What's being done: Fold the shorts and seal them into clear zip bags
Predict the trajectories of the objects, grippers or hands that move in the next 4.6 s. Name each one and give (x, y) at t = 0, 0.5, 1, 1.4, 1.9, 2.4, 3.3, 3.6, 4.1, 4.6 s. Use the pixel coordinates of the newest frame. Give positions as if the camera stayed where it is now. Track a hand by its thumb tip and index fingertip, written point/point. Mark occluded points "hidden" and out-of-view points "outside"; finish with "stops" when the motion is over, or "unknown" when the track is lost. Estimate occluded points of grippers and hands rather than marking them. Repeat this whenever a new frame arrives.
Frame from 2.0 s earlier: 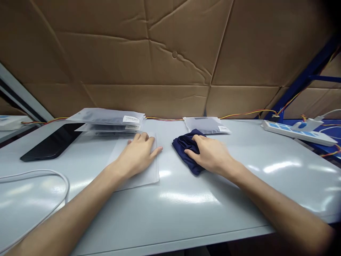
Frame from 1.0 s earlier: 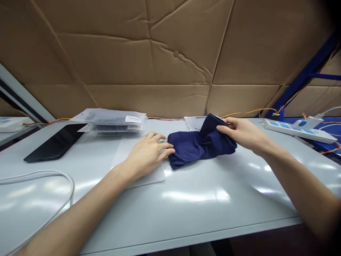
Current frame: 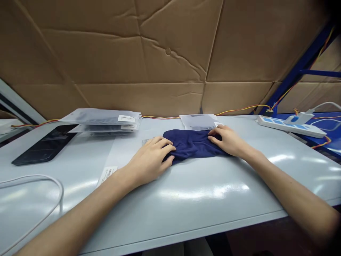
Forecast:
navy blue shorts: (194, 144) (186, 149) (182, 145) (184, 147) (183, 146) (183, 146) (184, 146) (185, 146) (185, 145) (189, 145)
left hand: (173, 156)/(176, 152) (179, 161)/(184, 147) (147, 132)/(148, 115) (161, 140)/(164, 133) (161, 146)/(162, 140) (155, 140)/(159, 141) (152, 139)/(156, 140) stops
right hand: (209, 137)/(208, 137) (201, 144)/(195, 140) (206, 140)/(205, 138) (207, 140)/(205, 138) (207, 140)/(206, 138) (207, 141)/(205, 138) (208, 146)/(207, 146) (210, 145)/(209, 145) (213, 145)/(213, 144) (220, 139)/(220, 140)

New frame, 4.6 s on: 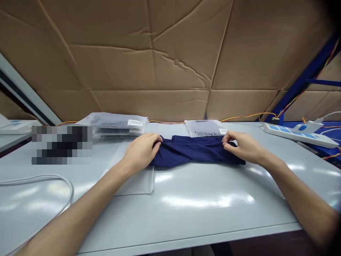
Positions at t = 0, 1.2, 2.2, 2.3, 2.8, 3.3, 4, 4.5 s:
navy blue shorts: (194, 150) (193, 161) (192, 169) (192, 168) (191, 170) (192, 169) (192, 170) (191, 177)
left hand: (160, 141)/(162, 144) (175, 161)/(183, 152) (173, 153)/(177, 150) (173, 153)/(176, 150) (172, 150)/(174, 151) stops
right hand: (225, 145)/(225, 146) (216, 151)/(215, 147) (221, 148)/(220, 149) stops

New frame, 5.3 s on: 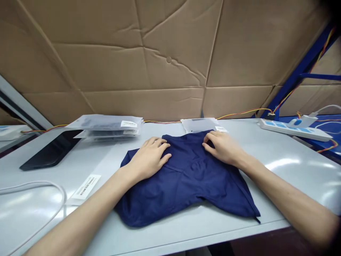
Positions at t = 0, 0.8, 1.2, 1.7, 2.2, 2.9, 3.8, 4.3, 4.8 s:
left hand: (170, 154)/(170, 147) (168, 155)/(166, 146) (169, 155)/(169, 146) (169, 154)/(169, 147) (169, 154)/(169, 147) (169, 154)/(169, 147) (168, 153)/(169, 147) (168, 153)/(168, 146) (166, 144)/(165, 139)
right hand: (204, 144)/(205, 145) (208, 145)/(207, 145) (209, 145)/(208, 145) (209, 145)/(208, 145) (210, 146)/(208, 145) (209, 146)/(208, 145) (210, 146)/(208, 145) (209, 146)/(208, 145) (214, 133)/(211, 129)

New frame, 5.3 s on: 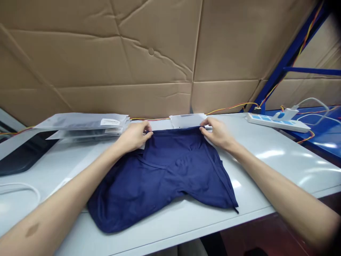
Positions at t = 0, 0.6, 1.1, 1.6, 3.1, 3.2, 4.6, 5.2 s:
navy blue shorts: (166, 173) (167, 180) (169, 168) (169, 165) (169, 164) (169, 164) (164, 158) (163, 156)
left hand: (151, 134)/(150, 134) (153, 152)/(153, 151) (155, 152)/(156, 151) (155, 152)/(154, 151) (152, 148)/(153, 145) (152, 148)/(153, 145) unknown
right hand: (201, 129)/(201, 129) (198, 138)/(204, 145) (199, 136)/(203, 141) (200, 135)/(202, 140) (198, 135)/(200, 140) (198, 135)/(200, 140) (223, 152)/(219, 151) (203, 140)/(201, 139)

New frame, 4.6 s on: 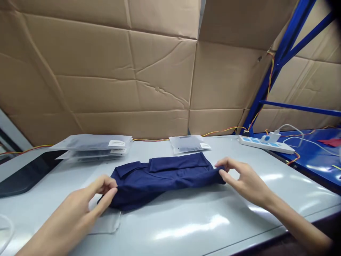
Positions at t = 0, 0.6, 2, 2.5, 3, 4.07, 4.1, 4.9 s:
navy blue shorts: (166, 178) (165, 176) (163, 176) (161, 175) (170, 171) (186, 169) stops
right hand: (220, 172)/(217, 171) (202, 160)/(199, 159) (195, 158)/(201, 153) (198, 157)/(202, 146) (197, 155)/(200, 144) (198, 153)/(200, 145) (198, 153)/(201, 145) (192, 143)/(190, 136)

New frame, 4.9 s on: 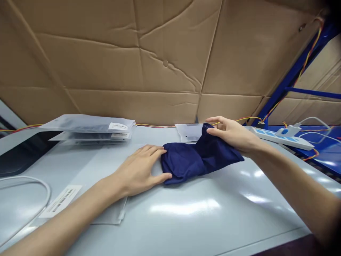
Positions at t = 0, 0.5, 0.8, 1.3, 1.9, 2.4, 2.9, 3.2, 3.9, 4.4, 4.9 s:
navy blue shorts: (198, 158) (181, 163) (183, 164) (185, 172) (183, 171) (189, 172) (192, 176) (197, 183) (171, 184) (166, 177) (169, 161)
clear zip bag with barcode label: (96, 182) (96, 182) (96, 182) (96, 182) (96, 182) (96, 182) (131, 163) (140, 157) (147, 156) (157, 145) (160, 139)
left hand: (171, 174)/(168, 153) (149, 156)/(146, 150) (156, 154)/(150, 157) (171, 168)/(173, 163) (164, 161)/(169, 163) (151, 161)/(139, 163) (152, 166)/(160, 160) (157, 157)/(158, 157) (165, 151)/(160, 159) (158, 153)/(161, 156) (148, 156)/(150, 160)
right hand: (206, 130)/(202, 123) (177, 144)/(173, 144) (181, 154)/(178, 149) (186, 148)/(185, 147) (183, 151)/(173, 145) (189, 154)/(188, 156) (191, 161)/(193, 160) (195, 161)/(191, 164) (168, 166)/(170, 172) (165, 179)/(158, 165) (161, 164)/(160, 153)

